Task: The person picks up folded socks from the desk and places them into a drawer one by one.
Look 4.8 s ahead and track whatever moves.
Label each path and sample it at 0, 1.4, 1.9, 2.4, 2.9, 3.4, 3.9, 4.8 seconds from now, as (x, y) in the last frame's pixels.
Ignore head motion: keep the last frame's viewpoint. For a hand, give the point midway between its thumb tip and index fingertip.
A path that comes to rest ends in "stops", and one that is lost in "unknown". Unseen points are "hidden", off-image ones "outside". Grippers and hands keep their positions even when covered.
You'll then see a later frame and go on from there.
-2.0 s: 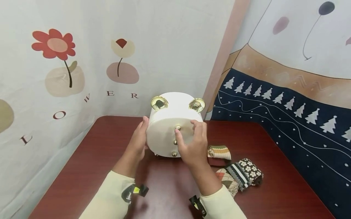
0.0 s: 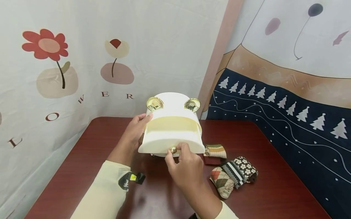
folded beige and red argyle socks: (222, 181) (222, 181) (222, 181) (222, 181) (219, 176) (218, 177) (215, 178) (216, 180)
right hand: (169, 151) (179, 162) (190, 177) (205, 178) (209, 176) (210, 178) (208, 179) (205, 181)

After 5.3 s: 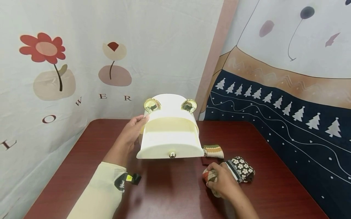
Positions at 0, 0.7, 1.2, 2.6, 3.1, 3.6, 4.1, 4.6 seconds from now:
folded beige and red argyle socks: (211, 178) (214, 169) (218, 165) (215, 136) (203, 127) (187, 122) (170, 122) (159, 128)
right hand: (203, 179) (205, 171) (209, 165) (206, 134) (194, 125) (177, 119) (160, 121) (152, 128)

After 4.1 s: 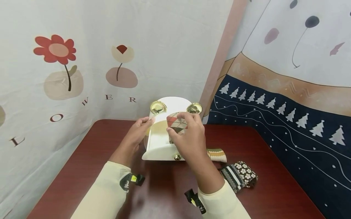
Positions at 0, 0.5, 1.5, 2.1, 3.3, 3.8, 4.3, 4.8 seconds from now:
folded beige and red argyle socks: (177, 124) (165, 130) (155, 134) (158, 138) (163, 137) stops
right hand: (167, 123) (158, 130) (153, 123) (156, 135) (185, 126) (206, 132) (216, 139) (222, 152)

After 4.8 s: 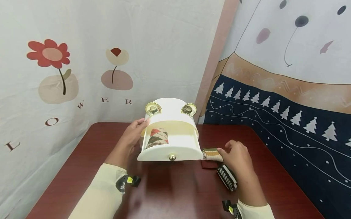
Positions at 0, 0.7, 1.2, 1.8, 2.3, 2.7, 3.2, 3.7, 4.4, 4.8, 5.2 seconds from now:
folded black and white striped socks: (227, 178) (227, 178) (226, 178) (224, 178) (224, 179) (225, 181) (225, 182) (226, 181) (223, 174) (223, 165) (221, 153)
right hand: (217, 151) (222, 166) (222, 171) (219, 173) (218, 173) (217, 176) (217, 175) (218, 174) (215, 166) (215, 156) (215, 145)

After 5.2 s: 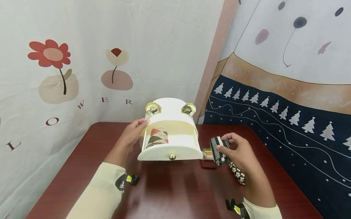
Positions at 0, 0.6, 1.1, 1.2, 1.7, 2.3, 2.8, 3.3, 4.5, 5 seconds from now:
folded black and white striped socks: (220, 151) (211, 135) (198, 130) (196, 130) (187, 131) (181, 134) (176, 137) (177, 137) (175, 135) (175, 135)
right hand: (215, 145) (208, 128) (196, 124) (194, 124) (185, 128) (180, 132) (174, 134) (179, 130) (176, 151) (166, 157)

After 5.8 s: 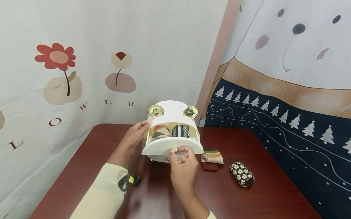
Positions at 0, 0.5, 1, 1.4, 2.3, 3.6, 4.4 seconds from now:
white arched top drawer with gold knob: (173, 143) (173, 137) (173, 133) stops
right hand: (168, 151) (167, 143) (167, 137) (167, 135) (167, 134) (165, 149) (165, 151)

